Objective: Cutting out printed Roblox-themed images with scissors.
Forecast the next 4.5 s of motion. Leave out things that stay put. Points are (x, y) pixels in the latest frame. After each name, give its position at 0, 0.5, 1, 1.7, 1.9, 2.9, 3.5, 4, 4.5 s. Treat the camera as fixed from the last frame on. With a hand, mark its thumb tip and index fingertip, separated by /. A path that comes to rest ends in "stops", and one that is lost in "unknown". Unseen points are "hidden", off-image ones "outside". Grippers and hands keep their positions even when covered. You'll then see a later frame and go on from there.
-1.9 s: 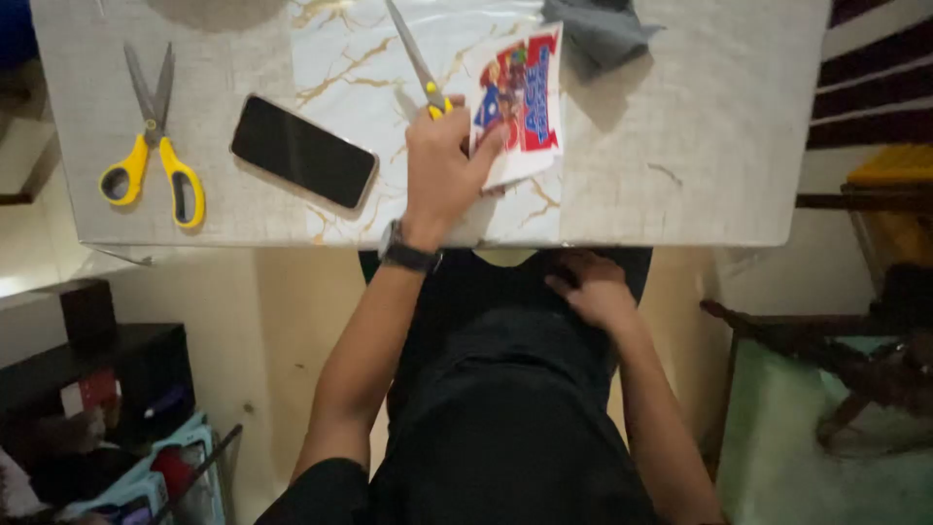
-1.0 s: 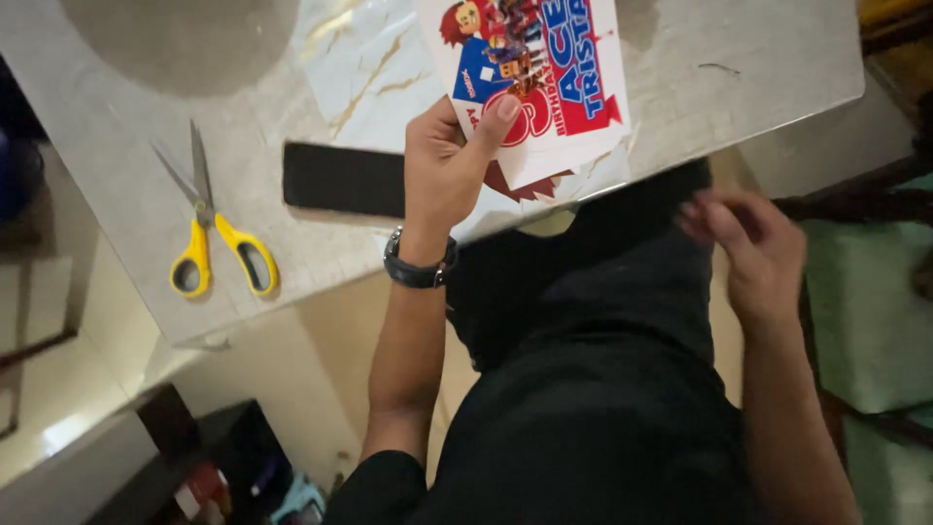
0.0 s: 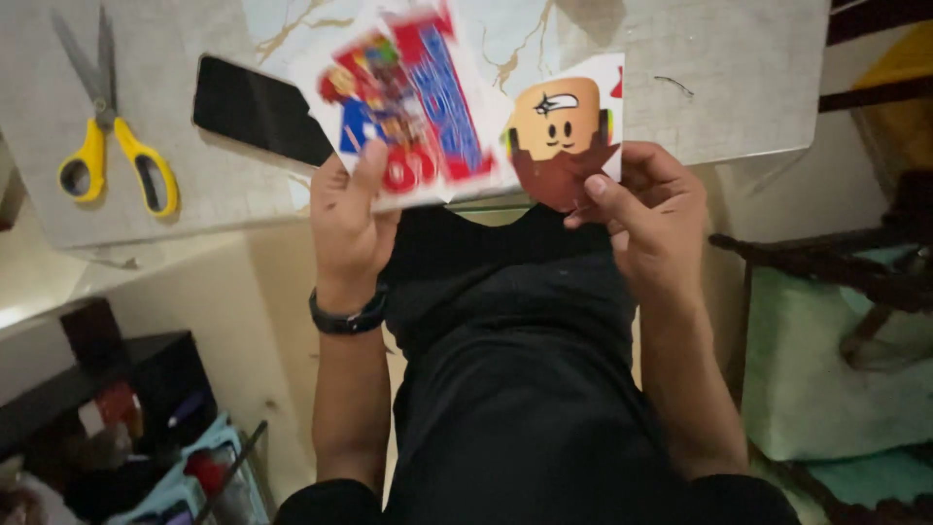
printed birthday sheets: (408, 105) (407, 131) (310, 47) outside stops
Roblox head cutout: (563, 139) (533, 135) (399, 9) (387, 141) (313, 126) (387, 53) (557, 120) (532, 122) (496, 92)
yellow-handled scissors: (413, 51) (413, 51) (413, 51) (413, 51) (413, 51) (496, 81) (486, 74) (492, 138) (475, 159)
left hand: (375, 143)/(396, 128) (284, 163)/(231, 75) (155, 49)/(160, 37) (385, 146)/(399, 143) (329, 133)/(342, 120) (392, 57)/(416, 70) (531, 126)/(527, 113) (495, 118)/(515, 111) (494, 96)/(500, 78)
right hand: (598, 180)/(599, 152) (544, 184)/(552, 153) (424, 63)/(413, 25) (433, 164)/(436, 159) (418, 118)/(428, 83) (529, 79)/(538, 63) outside outside (624, 28)/(622, 8)

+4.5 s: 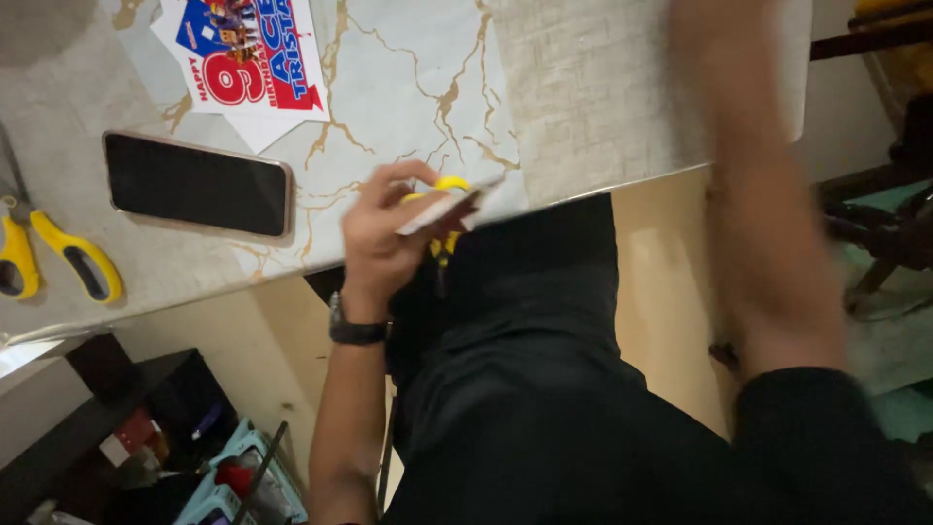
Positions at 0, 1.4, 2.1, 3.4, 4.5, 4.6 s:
Roblox head cutout: (449, 209) hidden (180, 154) (310, 164) (319, 147) (325, 149)
yellow-handled scissors: (445, 233) (402, 75) (567, 15) (612, 307) (587, 280) (591, 289)
gray cloth: hidden outside (646, 34) stops
left hand: (448, 211)/(451, 194) outside/(357, 8) (182, 160)/(226, 127) (291, 205)/(355, 183) (349, 205)/(402, 243) (357, 205)/(410, 247)
right hand: (582, 88)/(577, 69) (642, 16)/outside (533, 99)/outside (594, 364)/(562, 335) (596, 395)/(535, 325) (610, 407)/(536, 328)

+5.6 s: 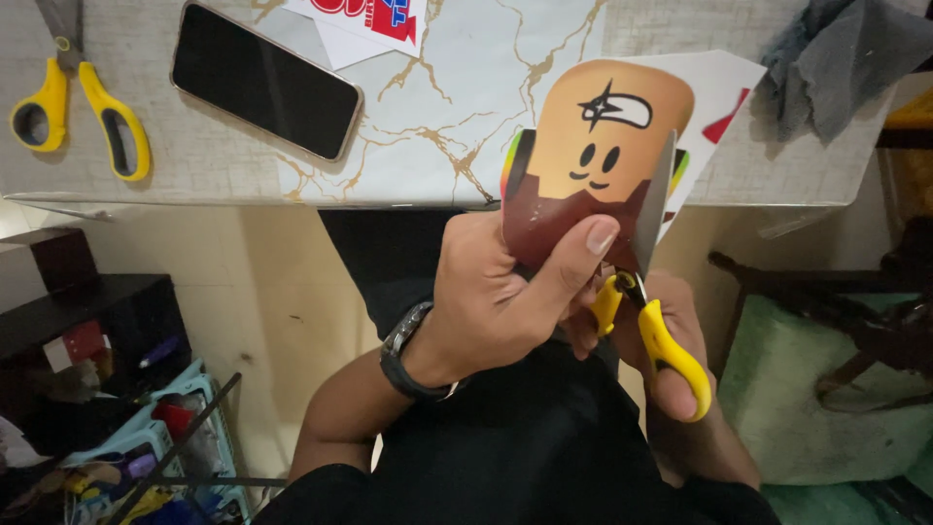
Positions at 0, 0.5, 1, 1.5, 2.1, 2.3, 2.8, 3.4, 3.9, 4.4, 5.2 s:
Roblox head cutout: (605, 163) (602, 160) (583, 188) (583, 224) (579, 232) (580, 232) (571, 220) (562, 215) (560, 211) (556, 195) (521, 207)
yellow-handled scissors: (639, 299) (638, 295) (656, 291) (662, 288) (659, 293) (659, 288) (652, 277) (648, 272) (645, 269) (633, 253) (645, 173)
left hand: (601, 231)/(603, 268) (602, 228)/(607, 264) (586, 270)/(589, 268) (569, 273)/(569, 267) (570, 278)/(573, 278) (573, 276)/(572, 281) (569, 268)/(569, 272) (561, 262)/(559, 274) (561, 255)/(559, 267) (558, 232)/(559, 250) (539, 232)/(544, 218)
right hand: (695, 409)/(592, 296) (696, 402)/(586, 293) (733, 403)/(584, 303) (737, 401)/(579, 307) (737, 400)/(589, 276) (735, 402)/(583, 277) (720, 381)/(584, 281) (713, 373)/(591, 292) (707, 364)/(594, 298) (674, 331)/(586, 288) (564, 229)/(585, 193)

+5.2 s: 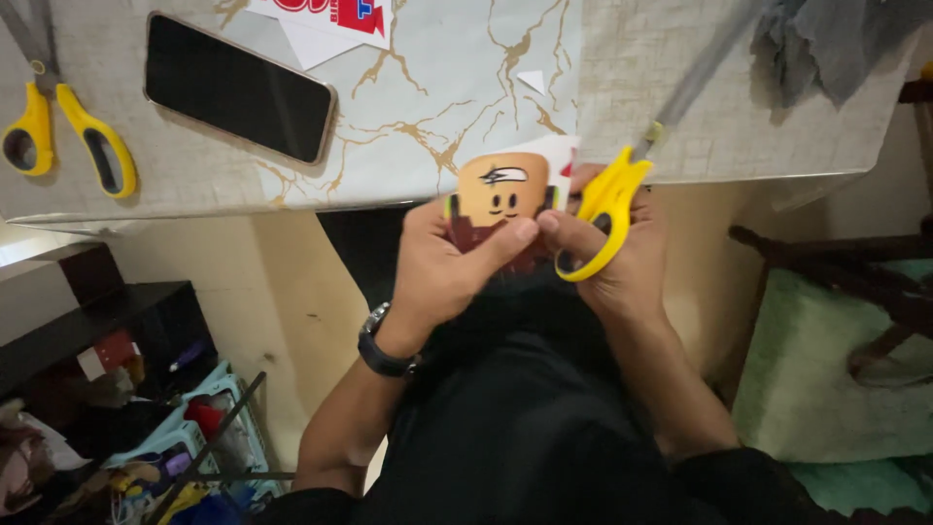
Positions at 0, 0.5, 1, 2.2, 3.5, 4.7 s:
Roblox head cutout: (507, 201) (507, 166) (520, 184) (507, 191) (514, 140) (523, 146)
yellow-handled scissors: (636, 157) (635, 270) (633, 270) (625, 269) (601, 226) (707, 99)
left hand: (524, 227)/(529, 212) (545, 199)/(549, 209) (563, 216)/(563, 216) (553, 219)/(555, 222) (549, 157)/(564, 164) (517, 198)/(513, 190)
right hand: (553, 221)/(575, 182) (672, 375)/(579, 281) (669, 389)/(590, 301) (651, 373)/(574, 273) (610, 296)/(575, 267) (603, 157)/(634, 123)

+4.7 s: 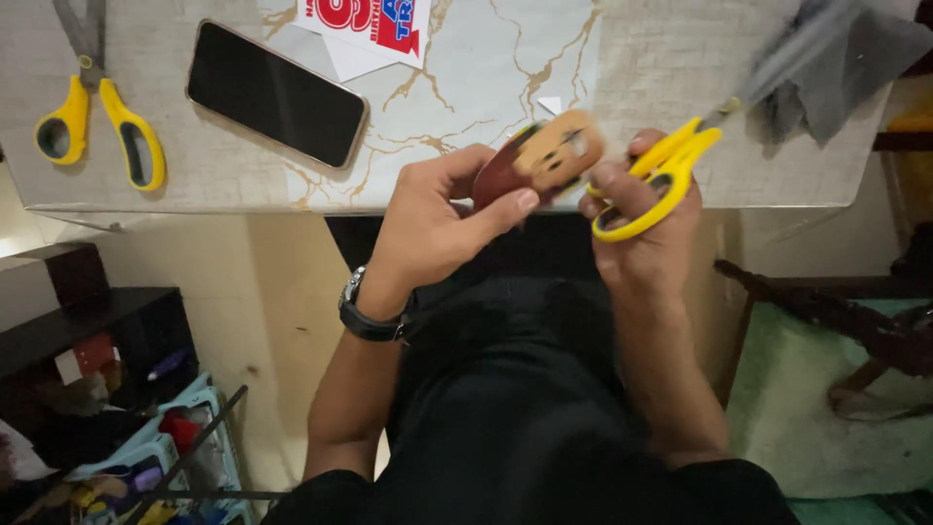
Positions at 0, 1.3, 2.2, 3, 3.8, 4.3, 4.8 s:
Roblox head cutout: (539, 160) (540, 165) (553, 178) (549, 179) (556, 172) (564, 182) (567, 177)
yellow-handled scissors: (703, 128) (588, 293) (594, 297) (592, 297) (596, 296) (599, 298) (605, 303)
left hand: (532, 207)/(527, 201) (523, 237)/(524, 225) (530, 245)/(526, 230) (532, 244)/(526, 226) (541, 242)/(538, 226) (545, 248)/(545, 231) (539, 245)/(537, 236)
right hand: (608, 176)/(636, 147) (644, 390)/(562, 320) (656, 385)/(573, 332) (645, 389)/(585, 342) (649, 387)/(567, 328) (658, 391)/(569, 327) (663, 396)/(577, 332)

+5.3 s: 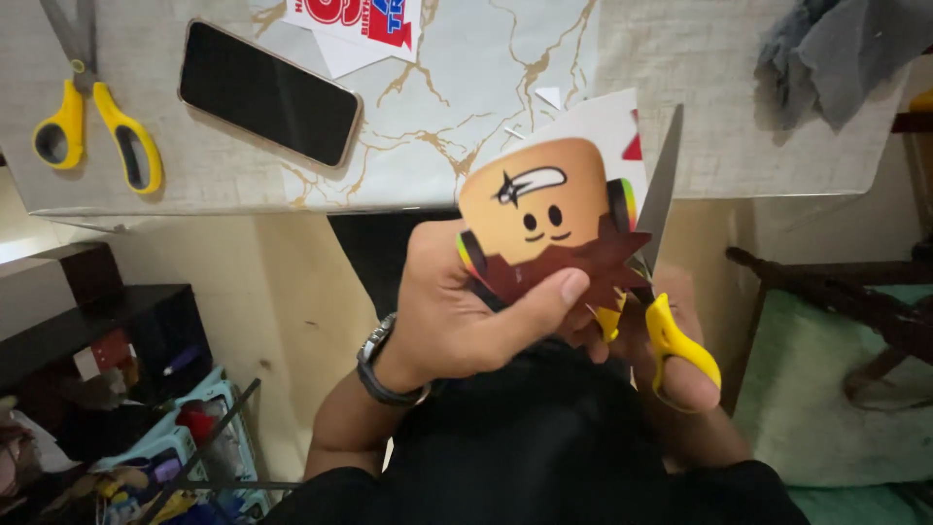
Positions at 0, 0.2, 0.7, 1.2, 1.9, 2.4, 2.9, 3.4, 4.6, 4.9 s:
Roblox head cutout: (551, 216) (547, 227) (545, 244) (541, 243) (535, 238) (535, 242) (524, 246) (532, 247) (583, 208) (595, 155)
yellow-handled scissors: (649, 292) (648, 293) (648, 296) (643, 296) (635, 292) (636, 292) (628, 295) (627, 294) (673, 230) (680, 221)
left hand: (575, 281)/(585, 272) (587, 280)/(586, 268) (581, 266)/(578, 265) (574, 265)/(566, 265) (565, 264)/(560, 244) (563, 267)/(559, 248) (556, 270)/(551, 251) (559, 274)/(555, 254) (610, 255)/(608, 227) (577, 188)/(574, 164)
right hand: (711, 385)/(588, 294) (692, 358)/(587, 309) (665, 341)/(573, 276) (656, 353)/(588, 310) (651, 348)/(609, 322) (664, 388)/(605, 330) (660, 396)/(612, 338) (660, 389)/(603, 336) (717, 351)/(623, 257) (739, 336)/(630, 259)

